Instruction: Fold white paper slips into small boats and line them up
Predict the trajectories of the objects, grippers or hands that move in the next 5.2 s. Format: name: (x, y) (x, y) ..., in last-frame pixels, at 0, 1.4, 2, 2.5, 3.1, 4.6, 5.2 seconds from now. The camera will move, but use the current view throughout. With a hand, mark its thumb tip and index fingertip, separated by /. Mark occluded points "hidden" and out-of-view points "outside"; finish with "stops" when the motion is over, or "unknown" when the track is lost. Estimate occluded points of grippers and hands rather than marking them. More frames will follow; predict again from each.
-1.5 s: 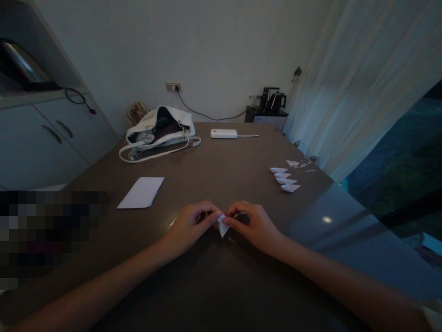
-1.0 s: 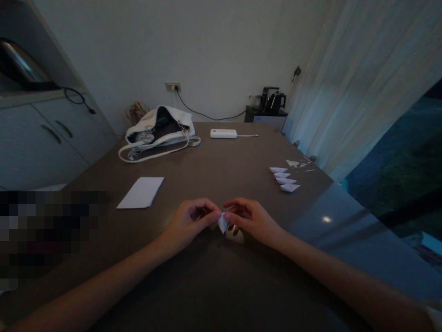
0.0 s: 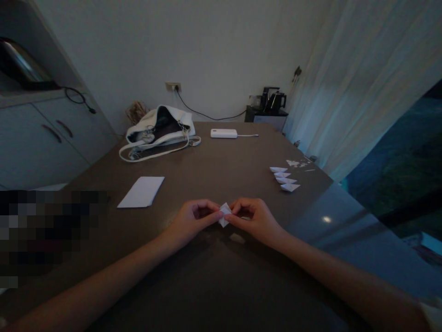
small folded white paper: (224, 215) (228, 221) (225, 223) (224, 217) (227, 213) (231, 226) (227, 232)
left hand: (224, 214)/(222, 215) (227, 220)/(222, 226) (225, 215)/(218, 227) (225, 210)/(219, 222) (226, 211)/(220, 224) (220, 228)/(222, 231) (224, 237)/(224, 238)
right hand: (225, 219)/(233, 219) (225, 213)/(228, 217) (222, 214)/(227, 222) (225, 213)/(229, 229) (218, 224)/(219, 235) (229, 230)/(228, 229) (233, 244)/(231, 243)

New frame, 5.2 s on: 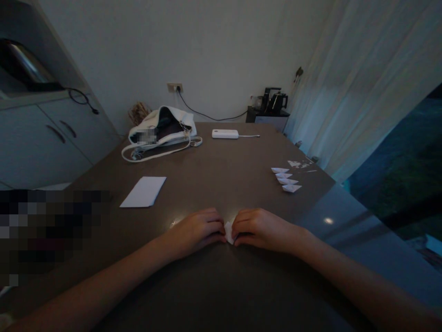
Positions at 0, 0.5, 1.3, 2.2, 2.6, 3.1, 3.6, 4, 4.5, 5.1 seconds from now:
left hand: (226, 238)/(225, 239) (221, 233)/(221, 233) (221, 225)/(216, 228) (222, 225)/(218, 228) (221, 225)/(216, 229) (223, 225)/(218, 225) (224, 225)/(225, 224) (224, 225)/(225, 224) (225, 227)/(226, 225) (222, 225)/(225, 226)
right hand: (235, 245)/(232, 244) (238, 233)/(235, 234) (236, 224)/(236, 225) (231, 221)/(235, 225) (231, 221)/(236, 225) (230, 222)/(235, 226) (238, 222)/(237, 221) (239, 226)/(235, 225) (234, 227)/(235, 226) (236, 224)/(234, 227)

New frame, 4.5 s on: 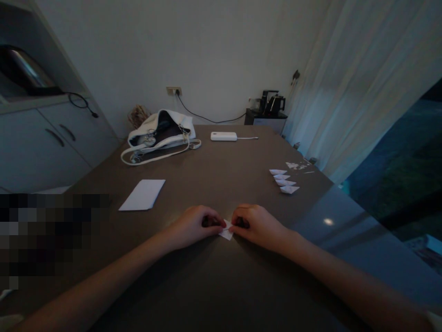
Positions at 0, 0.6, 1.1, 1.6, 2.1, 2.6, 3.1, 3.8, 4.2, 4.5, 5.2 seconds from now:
left hand: (223, 229)/(225, 227) (221, 227)/(224, 228) (221, 229)/(224, 229) (217, 225)/(220, 225) (219, 228)/(221, 225) (220, 232)/(223, 232) (221, 228)/(226, 229) (224, 229)/(227, 223) (216, 235)/(218, 235) (218, 233)/(217, 234) (219, 224)/(214, 226)
right hand: (232, 229)/(234, 228) (235, 226)/(233, 229) (225, 229)/(229, 220) (235, 228)/(237, 216) (235, 228)/(237, 219) (239, 229)/(231, 226) (235, 231)/(228, 229) (231, 231)/(231, 232) (235, 230)/(232, 230) (234, 231)/(232, 233) (230, 225)/(235, 227)

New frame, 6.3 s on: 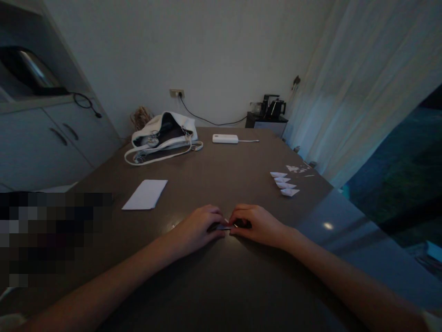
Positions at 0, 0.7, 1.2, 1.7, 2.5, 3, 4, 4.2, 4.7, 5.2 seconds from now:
small folded white paper: (226, 227) (230, 216) (229, 215) (228, 218) (228, 221) (230, 214) (231, 213) (226, 222) (223, 233) (228, 217)
left hand: (224, 232)/(227, 227) (222, 214)/(227, 213) (225, 214)/(229, 215) (226, 217)/(229, 218) (227, 216)/(228, 222) (224, 215)/(224, 223) (229, 214)/(226, 220) (229, 214)/(227, 217) (228, 220)/(224, 225) (228, 217)/(230, 219)
right hand: (231, 232)/(230, 227) (229, 220)/(226, 217) (232, 215)/(227, 209) (233, 212)/(228, 213) (230, 213)/(231, 221) (235, 206)/(233, 212) (229, 223)/(233, 231) (226, 232)/(234, 239) (224, 245)/(230, 249) (229, 224)/(233, 229)

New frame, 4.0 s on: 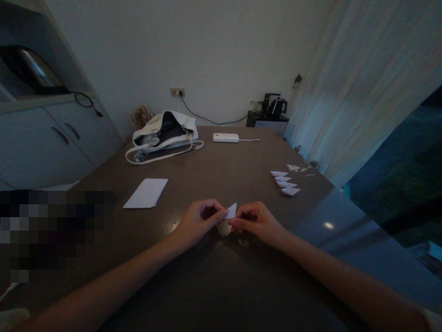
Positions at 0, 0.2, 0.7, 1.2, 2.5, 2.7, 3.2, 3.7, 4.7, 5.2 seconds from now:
small folded white paper: (231, 212) (227, 220) (224, 232) (229, 216) (229, 218) (231, 220) (230, 215) (228, 219) (231, 215) (229, 219)
left hand: (229, 212)/(227, 218) (229, 212)/(227, 216) (229, 219)/(225, 223) (229, 216)/(231, 218) (230, 220)/(234, 214) (231, 222)/(235, 218) (230, 216)/(233, 212) (229, 214)/(228, 211) (232, 218)/(231, 217) (229, 215)/(228, 216)
right hand: (229, 222)/(233, 230) (227, 231)/(234, 238) (225, 244)/(231, 247) (229, 223)/(233, 228) (231, 218)/(230, 215) (231, 218)/(233, 218) (230, 212)/(229, 211) (231, 215)/(228, 216) (227, 222)/(232, 229) (225, 228)/(228, 238)

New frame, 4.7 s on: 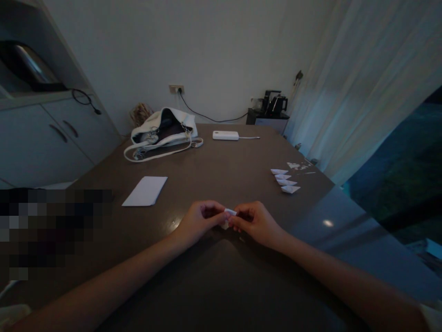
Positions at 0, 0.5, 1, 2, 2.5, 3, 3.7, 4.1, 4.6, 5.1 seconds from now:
small folded white paper: (230, 213) (228, 217) (229, 210) (230, 215) (227, 201) (227, 199) (228, 202) (223, 209) (229, 212) (230, 215)
left hand: (231, 215)/(230, 215) (229, 213)/(227, 214) (228, 213)/(225, 222) (229, 216)/(228, 220) (218, 199)/(215, 201) (217, 198)/(213, 199) (218, 199)/(215, 203) (227, 215)/(229, 205) (226, 211)/(230, 208) (227, 216)/(227, 221)
right hand: (227, 219)/(231, 227) (225, 225)/(227, 236) (226, 219)/(228, 229) (232, 216)/(232, 218) (237, 201)/(240, 203) (239, 200)/(241, 202) (239, 200)/(242, 203) (237, 208)/(239, 210) (231, 217)/(228, 213) (228, 221)/(227, 215)

